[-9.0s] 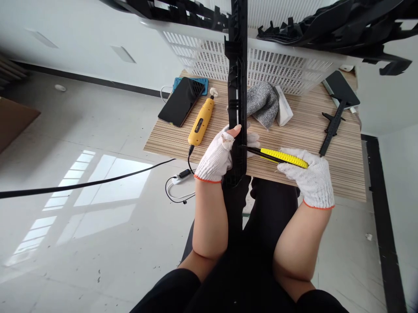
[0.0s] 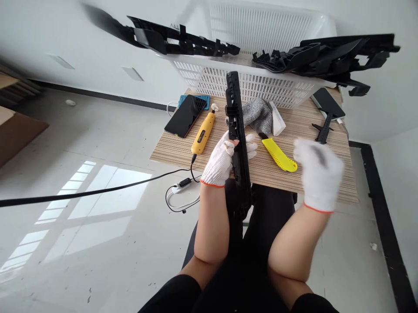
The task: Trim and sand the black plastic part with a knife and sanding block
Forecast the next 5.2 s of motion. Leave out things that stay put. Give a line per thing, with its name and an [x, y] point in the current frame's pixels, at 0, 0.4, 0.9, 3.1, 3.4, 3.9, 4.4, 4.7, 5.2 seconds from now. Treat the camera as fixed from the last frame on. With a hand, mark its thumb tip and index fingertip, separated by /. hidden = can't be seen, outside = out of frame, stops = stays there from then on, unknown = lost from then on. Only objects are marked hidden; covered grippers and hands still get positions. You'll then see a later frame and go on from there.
long black plastic part: [239, 146] [234, 149] [233, 147] [238, 152] [239, 152] [239, 152] [239, 154] stops
yellow and black utility knife: [277, 153] [274, 151] [277, 151] [267, 149] [266, 151] [265, 156] [265, 154] [269, 149] [264, 158]
left hand: [242, 135]/[240, 129] [241, 129]/[240, 131] [224, 123]/[238, 129] [233, 127]/[238, 133] stops
right hand: [305, 141]/[296, 139] [274, 160]/[278, 144] [284, 162]/[281, 151] [272, 155]/[273, 155] [272, 155]/[272, 157] [272, 156]/[272, 157] [274, 155]/[274, 156] [273, 157]/[272, 157] [271, 158]/[271, 159]

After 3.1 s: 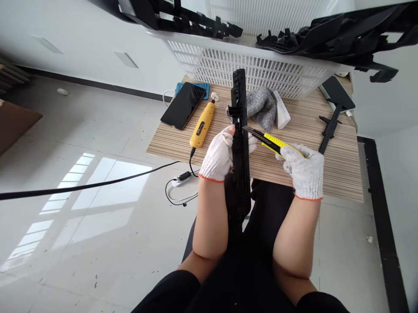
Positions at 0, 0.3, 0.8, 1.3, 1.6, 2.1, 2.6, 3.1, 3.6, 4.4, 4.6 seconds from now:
yellow and black utility knife: [272, 143] [270, 145] [269, 150] [269, 149] [273, 144] [268, 153] [268, 151] [270, 148] [271, 147] [269, 152] [268, 152]

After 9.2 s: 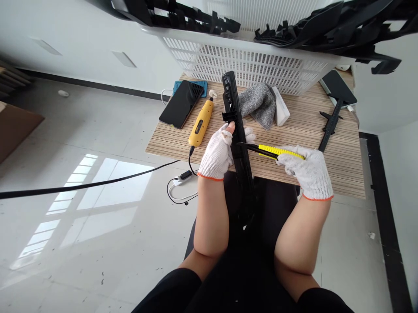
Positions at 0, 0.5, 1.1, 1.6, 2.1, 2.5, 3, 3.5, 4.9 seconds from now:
long black plastic part: [240, 150] [240, 150] [240, 150] [240, 152] [233, 146] [239, 157] stops
yellow and black utility knife: [270, 151] [273, 145] [270, 151] [283, 138] [281, 140] [274, 143] [272, 145] [269, 147] [276, 142]
left hand: [236, 114]/[243, 122] [235, 114]/[241, 120] [237, 114]/[241, 123] [248, 123]/[239, 127] [216, 109]/[234, 121] [233, 120]/[234, 121] [238, 117]/[239, 123] stops
right hand: [276, 152]/[277, 150] [279, 150]/[280, 150] [275, 154]/[277, 151] [290, 145]/[291, 147] [286, 146]/[286, 147] [281, 150]/[279, 145] [277, 150]/[276, 148] [276, 148]/[277, 148] [279, 147]/[280, 150]

